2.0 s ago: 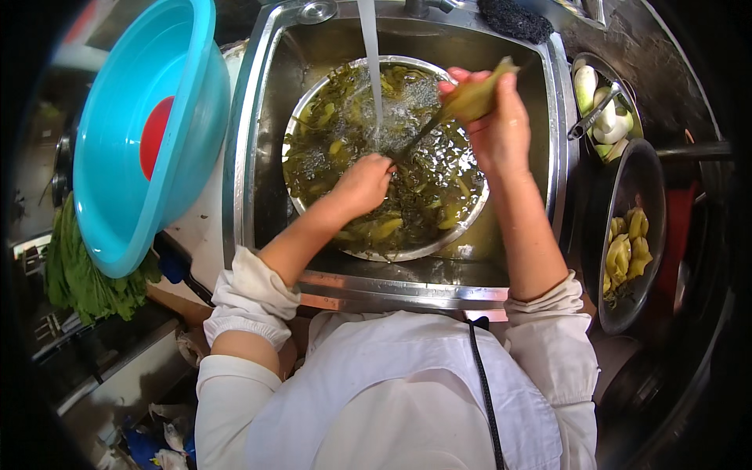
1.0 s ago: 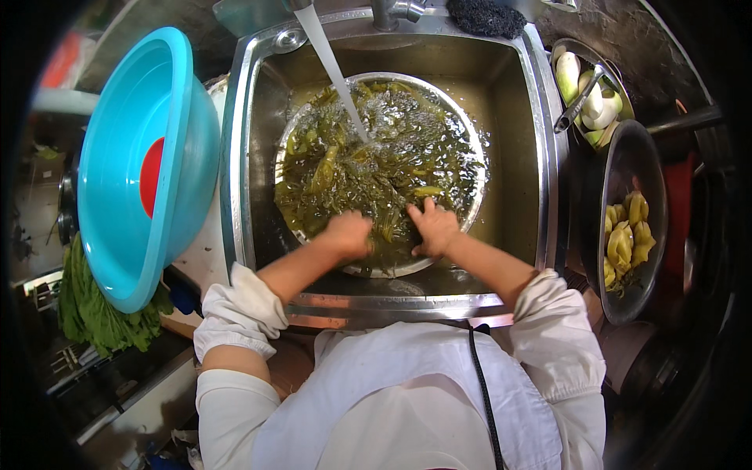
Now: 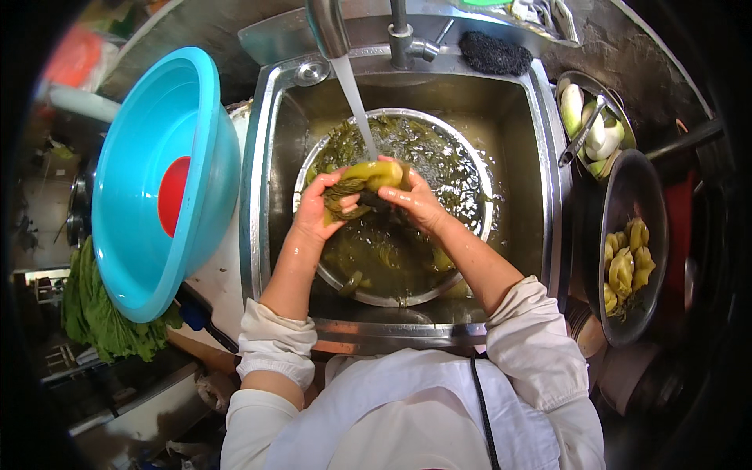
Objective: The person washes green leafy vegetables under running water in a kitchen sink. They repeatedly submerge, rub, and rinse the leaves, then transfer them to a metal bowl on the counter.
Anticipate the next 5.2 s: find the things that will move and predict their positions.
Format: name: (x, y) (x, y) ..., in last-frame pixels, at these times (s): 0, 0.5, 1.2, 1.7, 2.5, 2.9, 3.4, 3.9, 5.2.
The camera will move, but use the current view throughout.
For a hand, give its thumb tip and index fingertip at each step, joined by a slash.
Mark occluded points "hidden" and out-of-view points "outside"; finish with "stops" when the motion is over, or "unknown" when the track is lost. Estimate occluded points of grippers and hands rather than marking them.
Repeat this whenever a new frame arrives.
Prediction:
bunch of pickled mustard greens: (367, 184) (373, 148) (385, 153) (405, 156) (407, 156) (415, 158) (404, 129) (425, 134) (438, 138)
left hand: (335, 174)/(351, 167) (352, 192)/(338, 153) (365, 277)/(352, 267) (368, 261)/(370, 259) (354, 215)/(350, 206) (323, 174)/(332, 164) (372, 149)/(370, 125) (412, 194)/(417, 205) (319, 192)/(307, 187)
right hand: (381, 192)/(382, 162) (369, 129)/(378, 119) (368, 148)/(367, 131) (387, 161)/(382, 143) (391, 173)/(389, 147) (400, 174)/(395, 152) (389, 121)/(382, 110) (429, 105)/(429, 104) (432, 134)/(425, 122)

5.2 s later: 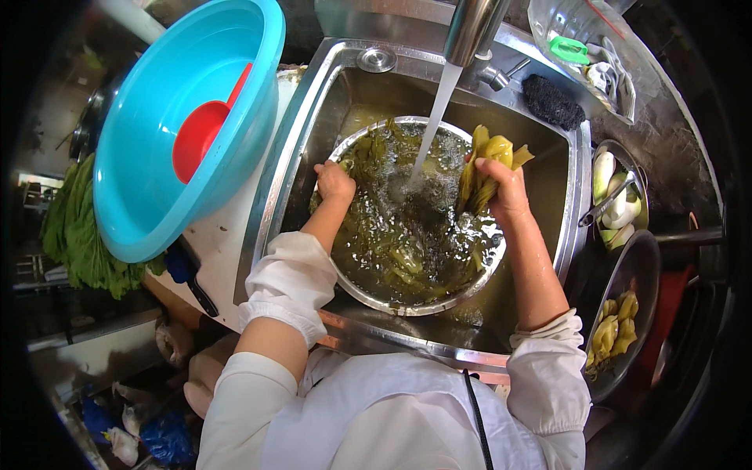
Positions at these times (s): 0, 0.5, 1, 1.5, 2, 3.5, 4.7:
bunch of pickled mustard greens: (486, 167) (497, 178) (445, 156) (443, 135) (447, 134) (461, 149) (459, 141)
left hand: (343, 179)/(333, 170) (341, 156)/(333, 149) (412, 137)/(410, 152) (413, 107)/(414, 112) (430, 135)/(442, 143) (446, 223)/(435, 227) (408, 239)/(403, 239)
right hand: (483, 161)/(478, 147) (489, 177)/(485, 162) (431, 174)/(449, 141) (443, 140)/(437, 116) (454, 123)/(442, 115) (472, 126)/(466, 124) (470, 122)/(468, 121)

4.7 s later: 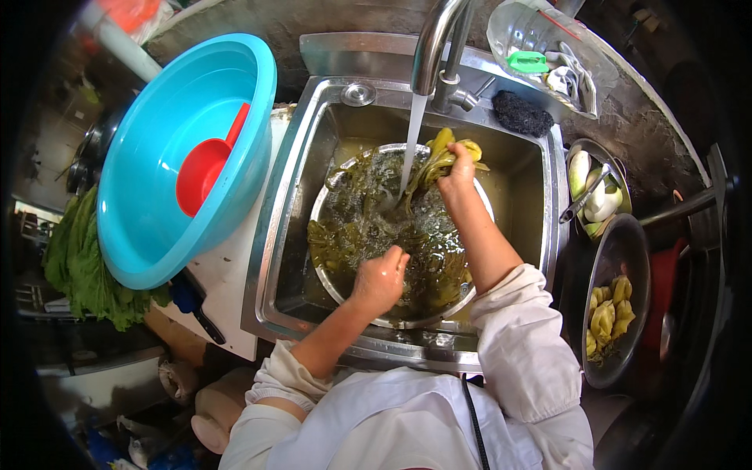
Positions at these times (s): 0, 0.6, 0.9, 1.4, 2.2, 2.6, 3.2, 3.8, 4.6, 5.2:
bunch of pickled mustard greens: (437, 161) (435, 162) (433, 160) (416, 172) (412, 169) (399, 179) (411, 166) (349, 214) (632, 306) (610, 326)
left hand: (400, 254)/(395, 254) (411, 223)/(409, 223) (400, 229)/(393, 223) (401, 223)/(403, 221) (401, 221)/(399, 206) (373, 165)/(390, 162) (398, 228)/(410, 223) (354, 202)/(376, 193) (388, 211)/(389, 215) (406, 239)/(407, 221)
right hand: (446, 143)/(445, 142) (444, 140)/(438, 137) (443, 140)/(436, 137) (420, 154)/(413, 153) (407, 176)/(407, 162) (383, 197)/(395, 159) (411, 181)/(418, 154) (359, 244)/(378, 201) (600, 310)/(638, 280) (614, 343)/(627, 326)

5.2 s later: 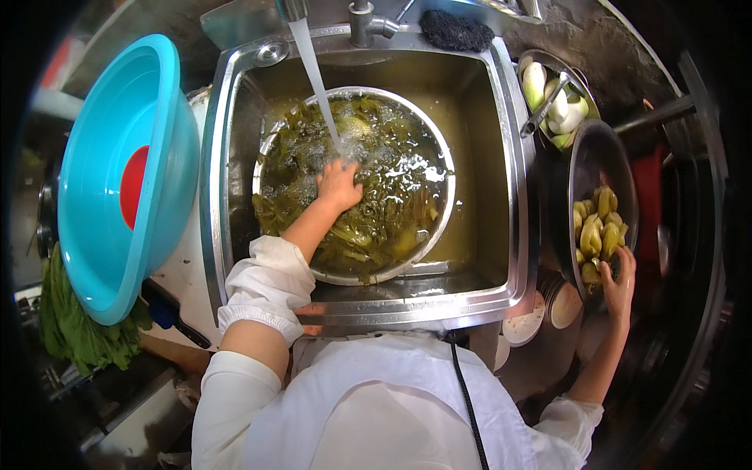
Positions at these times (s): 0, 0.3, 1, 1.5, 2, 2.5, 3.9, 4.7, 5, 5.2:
bunch of pickled mustard greens: hidden hidden hidden (338, 121) (331, 123) (347, 114) (348, 94) (338, 109) (352, 97) (373, 87)
left hand: (357, 187)/(354, 168) (351, 192)/(352, 179) (329, 214)/(324, 195) (354, 137)/(345, 107) (318, 140)/(324, 149) (330, 172)/(335, 182) (337, 138)/(336, 127) (326, 141)/(328, 124) (324, 173)/(324, 173) (338, 198)/(343, 180)
right hand: (610, 262)/(620, 242) (490, 205)/(478, 188) (356, 157)/(365, 143) (345, 125)/(338, 99) (323, 103)/(318, 97) (347, 84)/(345, 81) (340, 76)/(337, 81) (336, 85)/(323, 89) (343, 78)/(335, 79) (375, 62)/(361, 72)

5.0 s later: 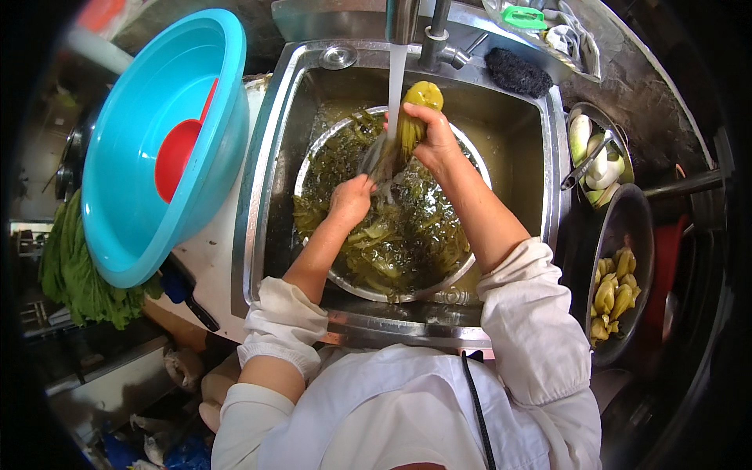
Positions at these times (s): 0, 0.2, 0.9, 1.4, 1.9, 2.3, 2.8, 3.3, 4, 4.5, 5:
bunch of pickled mustard greens: (414, 120) (438, 117) (413, 161) (427, 140) (458, 159) (414, 156) (457, 158) (477, 156) (482, 167) (480, 167) (480, 176)
left hand: (371, 187)/(370, 187) (377, 213)/(385, 197) (389, 149)/(379, 153) (381, 150)/(383, 164) (356, 197)/(355, 192) (387, 148)/(386, 137) (385, 247)/(396, 235) (353, 186)/(342, 172) (384, 228)/(394, 200) (369, 199)/(378, 185) (393, 238)/(395, 202)
right hand: (411, 101)/(401, 100) (445, 93)/(428, 99) (403, 181)/(402, 152) (413, 153)/(423, 115) (447, 166)/(447, 140) (408, 176)/(407, 147) (450, 161)/(452, 139) (473, 157)/(472, 136) (476, 169)/(477, 146) (473, 169)/(474, 147) (474, 181)/(476, 158)

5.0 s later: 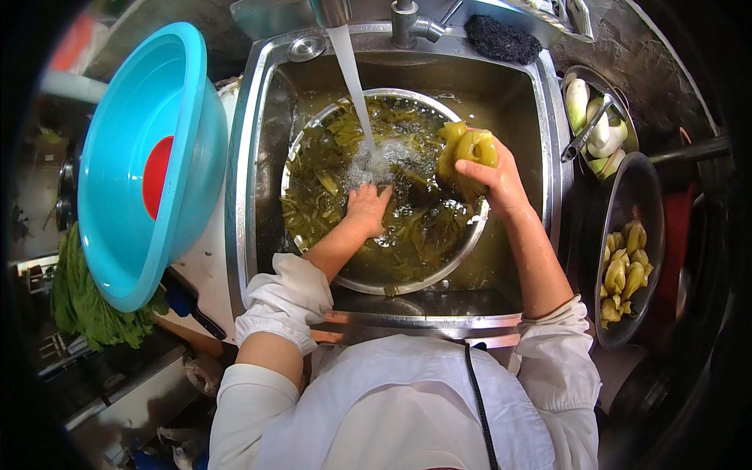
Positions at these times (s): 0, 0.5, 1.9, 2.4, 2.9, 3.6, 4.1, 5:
bunch of pickled mustard greens: (468, 157) (472, 157) (363, 126) (430, 124) (395, 130) (413, 94) (417, 108) (383, 110)
left hand: (388, 227)/(387, 189) (393, 222)/(386, 201) (313, 98)/(333, 93) (360, 167)/(348, 175) (335, 82)/(352, 96) (369, 164)/(373, 168) (361, 206)/(370, 213) (352, 114)/(378, 99)
right hand: (460, 163)/(462, 137) (465, 165)/(466, 137) (361, 152)/(368, 88) (456, 130)/(434, 84) (405, 137)/(385, 94) (441, 73)/(425, 56) (434, 89)/(419, 74) (393, 134)/(383, 85)

